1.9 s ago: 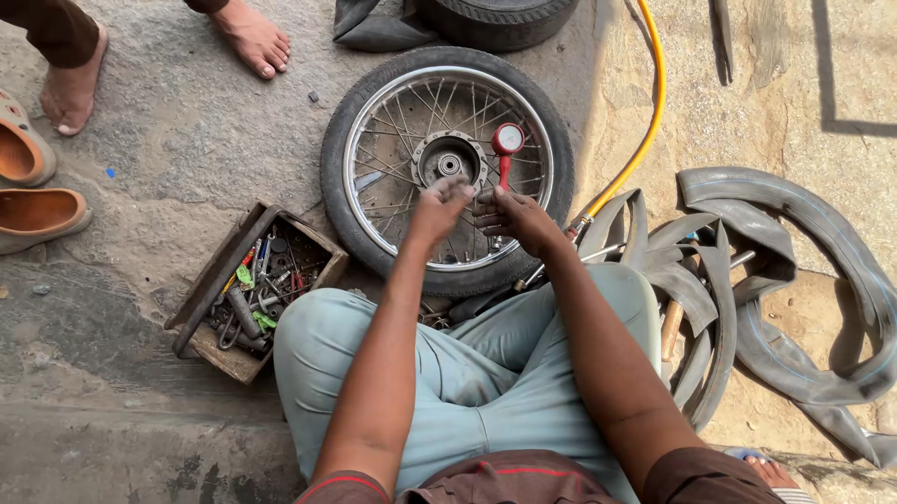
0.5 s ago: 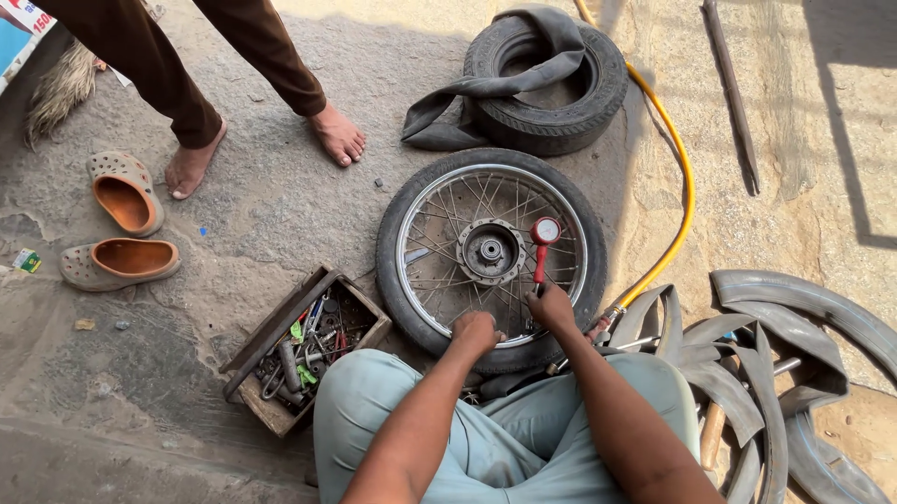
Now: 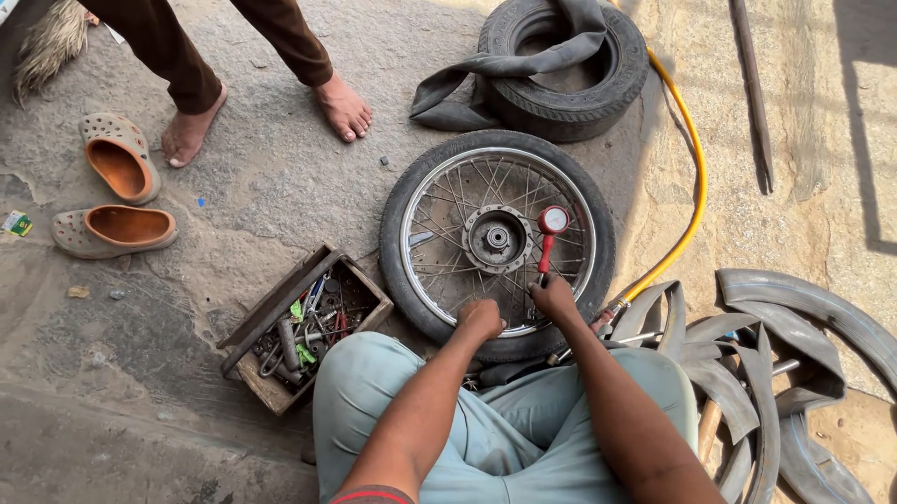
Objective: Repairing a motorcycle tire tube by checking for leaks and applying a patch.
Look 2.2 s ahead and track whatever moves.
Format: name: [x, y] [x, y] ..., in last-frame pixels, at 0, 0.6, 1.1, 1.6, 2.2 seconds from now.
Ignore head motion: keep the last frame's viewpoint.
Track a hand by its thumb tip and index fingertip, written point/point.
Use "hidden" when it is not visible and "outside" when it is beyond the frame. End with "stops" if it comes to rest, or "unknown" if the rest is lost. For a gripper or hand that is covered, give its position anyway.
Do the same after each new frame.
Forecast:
red tire pressure gauge: [548, 242] [551, 241] [512, 261] [353, 289] [351, 307]
left hand: [506, 324]/[492, 320] [501, 326]/[497, 317] [497, 272]/[506, 284] [387, 276]/[390, 272] [401, 273]/[396, 276]
right hand: [529, 286]/[540, 288] [532, 280]/[534, 285] [500, 304]/[497, 305] [484, 349]/[495, 311] [478, 350]/[483, 311]

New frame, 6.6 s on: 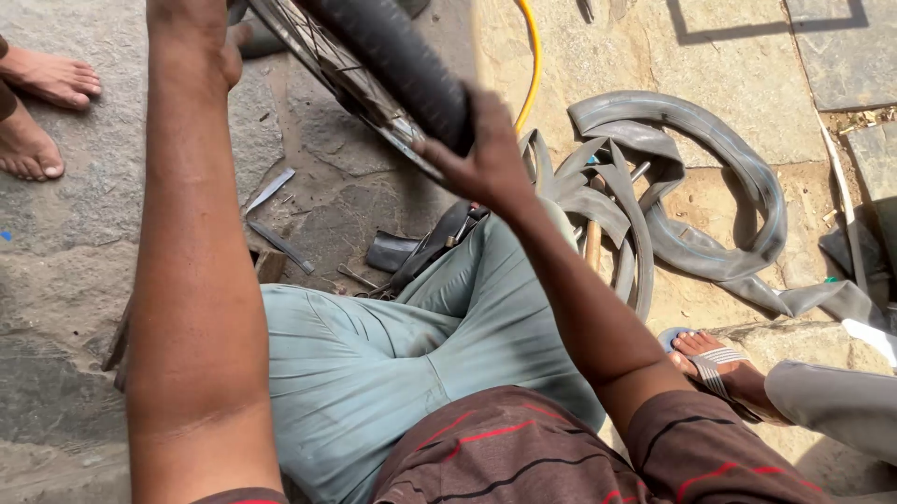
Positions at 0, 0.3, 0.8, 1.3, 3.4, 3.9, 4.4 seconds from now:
spoked motorcycle wheel: [362, 63] [352, 110] [368, 107] [360, 109] [369, 114] hidden hidden
left hand: outside [284, 43]/[224, 15] [312, 71]/[250, 33] [303, 59]/[253, 50] [323, 190]/[250, 173] [341, 189]/[330, 171] [387, 209]/[388, 201]
right hand: [414, 161]/[453, 86] [406, 221]/[402, 177] [406, 186]/[391, 129] [428, 143]/[431, 128] unknown

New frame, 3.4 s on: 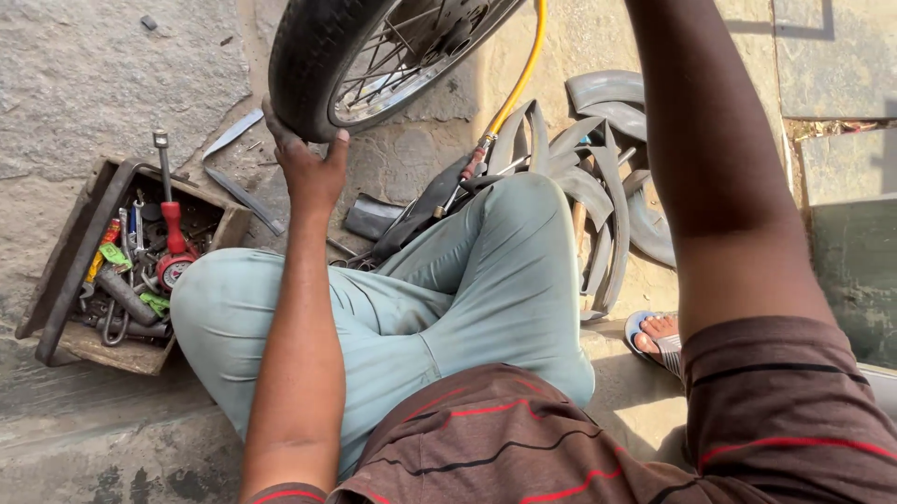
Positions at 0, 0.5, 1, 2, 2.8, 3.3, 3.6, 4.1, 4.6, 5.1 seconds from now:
spoked motorcycle wheel: [392, 49] hidden hidden [654, 130] stops
small black tire: hidden hidden hidden hidden hidden [399, 89] [399, 89] [393, 88] [378, 98] [393, 119]
gray rubber inner tube: hidden hidden hidden outside outside [363, 106] [290, 7] [296, 141] stops
left hand: [340, 134]/[256, 98] [360, 136]/[349, 112] [407, 167]/[407, 157] [388, 164]/[379, 143] [396, 136]/[385, 119] [333, 103]/[288, 77] [296, 94]/[256, 73] [257, 73]/[236, 59] [275, 97]/[218, 52] [416, 124]/[346, 40]

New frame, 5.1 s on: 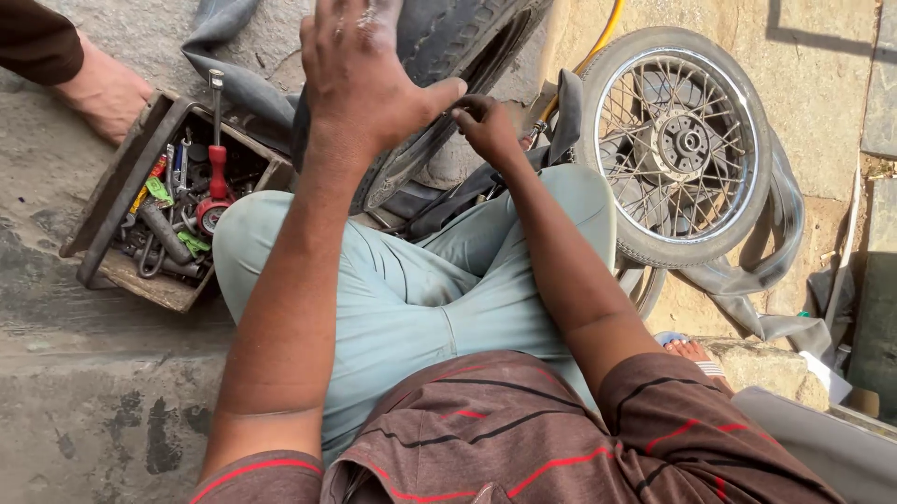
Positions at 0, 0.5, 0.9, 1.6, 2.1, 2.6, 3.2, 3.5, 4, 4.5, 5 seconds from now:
red tire pressure gauge: [217, 182] [217, 182] [217, 182] [178, 182] [136, 216] stops
small black tire: [421, 84] [496, 67] [524, 29] [512, 2] outside [531, 31] [439, 68] [403, 58] [380, 62] [379, 61] [407, 88]
small metal valve tool: hidden hidden hidden hidden hidden hidden [256, 66] outside [230, 29] [231, 43] [360, 47]
left hand: [448, 82]/outside [542, 48]/outside [361, 6]/outside [188, 205]/[173, 195] [219, 187]/[222, 179] [248, 163]/[250, 161] [260, 69]/[269, 60] [249, 11]/[262, 7] [232, 42]/[241, 34] [230, 50]/[239, 39] [347, 58]/[349, 50]
right hand: [458, 112]/[460, 108] [463, 120]/[459, 91] [572, 104]/[519, 73] [581, 27]/outside outside [594, 28]/outside [462, 7]/[432, 6] [454, 98]/[459, 76] [410, 143]/[417, 126] [435, 196]/[420, 126] [384, 212]/[421, 151]

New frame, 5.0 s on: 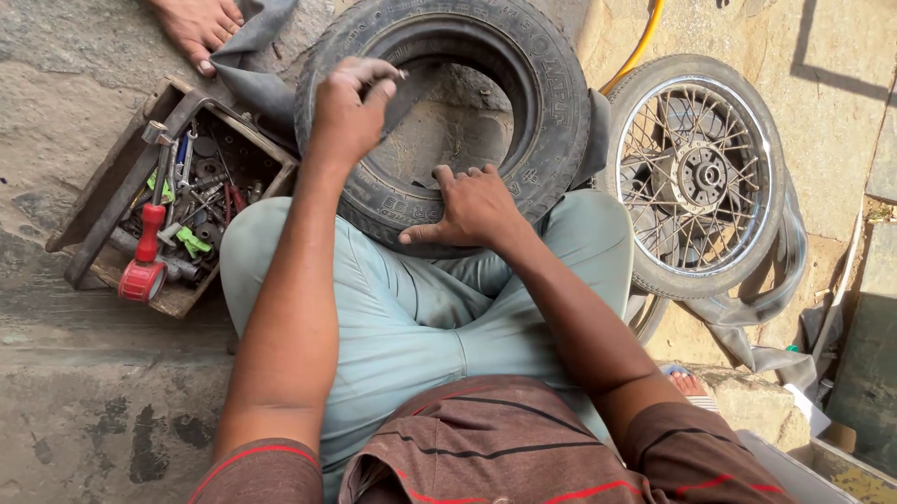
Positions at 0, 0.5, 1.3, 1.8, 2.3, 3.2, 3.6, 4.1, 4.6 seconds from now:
small metal valve tool: [399, 74] [446, 150] [451, 145] [456, 144] [456, 142] [447, 139] stops
left hand: [385, 85]/[387, 76] [442, 147]/[449, 145] [456, 151]/[453, 140] [461, 149]/[459, 142] [462, 157]/[462, 160] [453, 162]/[454, 165] [454, 156]/[457, 159] stops
right hand: [408, 250]/[450, 183] [466, 180]/[461, 133] [466, 177]/[462, 132] unknown

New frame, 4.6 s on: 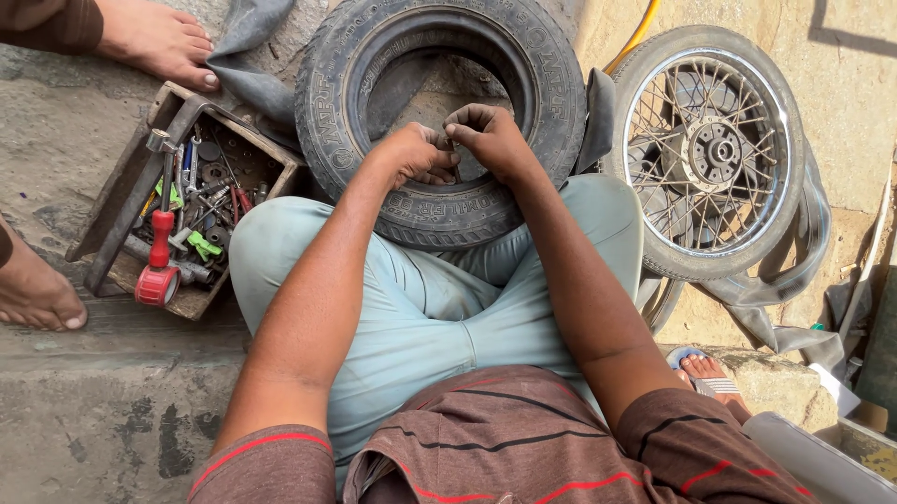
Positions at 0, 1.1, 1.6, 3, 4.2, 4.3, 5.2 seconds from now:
right hand: [450, 131]/[448, 130] [449, 131]/[445, 129] [440, 139]/[445, 136] [441, 138]/[443, 132] [454, 155]/[456, 137] stops

